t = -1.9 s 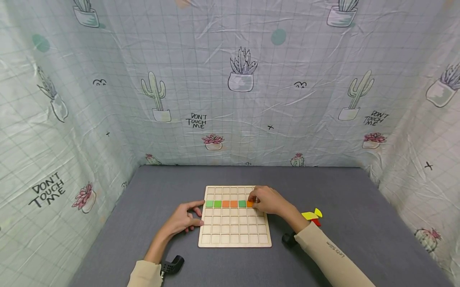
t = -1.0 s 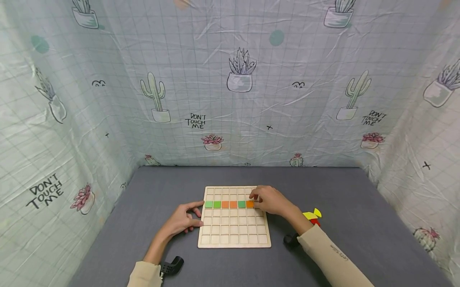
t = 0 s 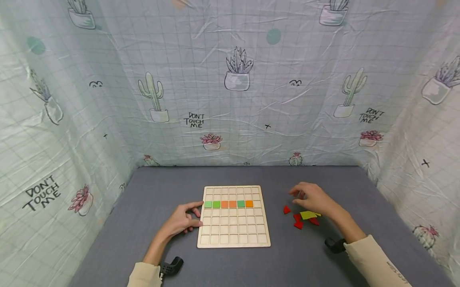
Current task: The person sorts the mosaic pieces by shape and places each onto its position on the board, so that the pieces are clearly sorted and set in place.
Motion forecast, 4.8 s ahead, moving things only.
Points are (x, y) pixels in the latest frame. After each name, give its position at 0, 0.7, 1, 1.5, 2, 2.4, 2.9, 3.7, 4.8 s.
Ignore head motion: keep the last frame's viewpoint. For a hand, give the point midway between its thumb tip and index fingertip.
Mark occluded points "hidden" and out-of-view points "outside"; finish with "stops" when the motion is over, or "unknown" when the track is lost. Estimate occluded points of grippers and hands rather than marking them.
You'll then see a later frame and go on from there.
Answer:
yellow square tile: (305, 215) (305, 214) (305, 214) (306, 214) (304, 212) (302, 208) (297, 203) (281, 199) (269, 199)
right hand: (291, 200) (302, 214) (303, 216) (303, 216) (302, 215) (300, 211) (294, 205) (278, 201) (266, 201)

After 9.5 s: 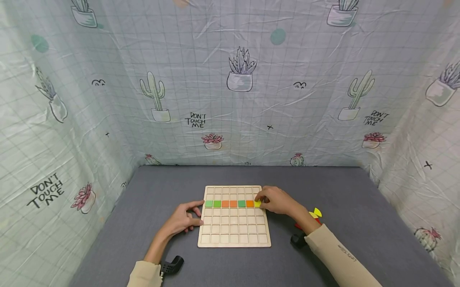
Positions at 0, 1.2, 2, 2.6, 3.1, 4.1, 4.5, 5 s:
yellow quarter-circle tile: (318, 212) hidden (318, 213) (318, 214) (317, 213) (319, 211) (316, 208) (302, 205)
right hand: (257, 205) (293, 203) (317, 213) (316, 216) (315, 216) (317, 215) (314, 212) (300, 209)

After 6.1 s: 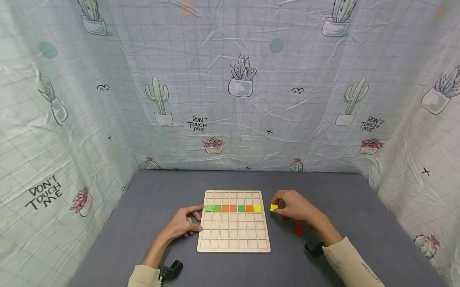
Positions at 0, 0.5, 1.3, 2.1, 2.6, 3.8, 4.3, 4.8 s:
yellow quarter-circle tile: (274, 207) (263, 208) (242, 210) (227, 213) (219, 213) (212, 216) (210, 216) (208, 217)
right hand: (272, 210) (261, 211) (240, 213) (225, 215) (216, 215) (210, 217) stops

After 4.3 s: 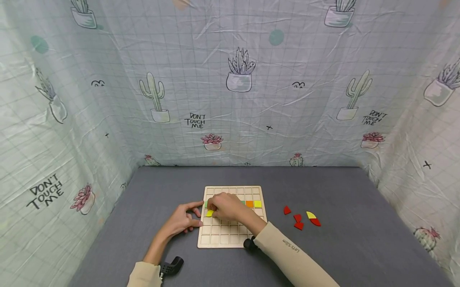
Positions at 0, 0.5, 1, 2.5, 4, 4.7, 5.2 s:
right hand: (209, 213) (208, 214) (207, 213) (213, 207) (298, 205) (310, 215) (306, 216)

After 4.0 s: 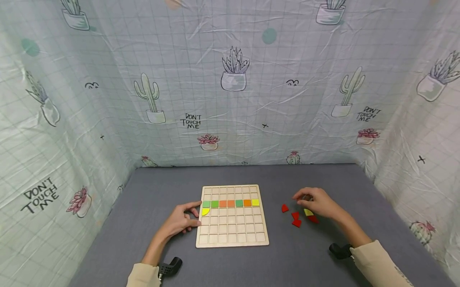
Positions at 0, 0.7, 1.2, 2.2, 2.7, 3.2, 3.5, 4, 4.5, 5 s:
yellow quarter-circle tile: (308, 213) (309, 213) (305, 211) (301, 207) (288, 204) (274, 202) (266, 202) (253, 204) (245, 205) (236, 204)
right hand: (295, 202) (307, 212) (304, 213) (300, 210) (288, 206) (273, 204) (264, 204) (250, 206) (242, 208) (233, 207)

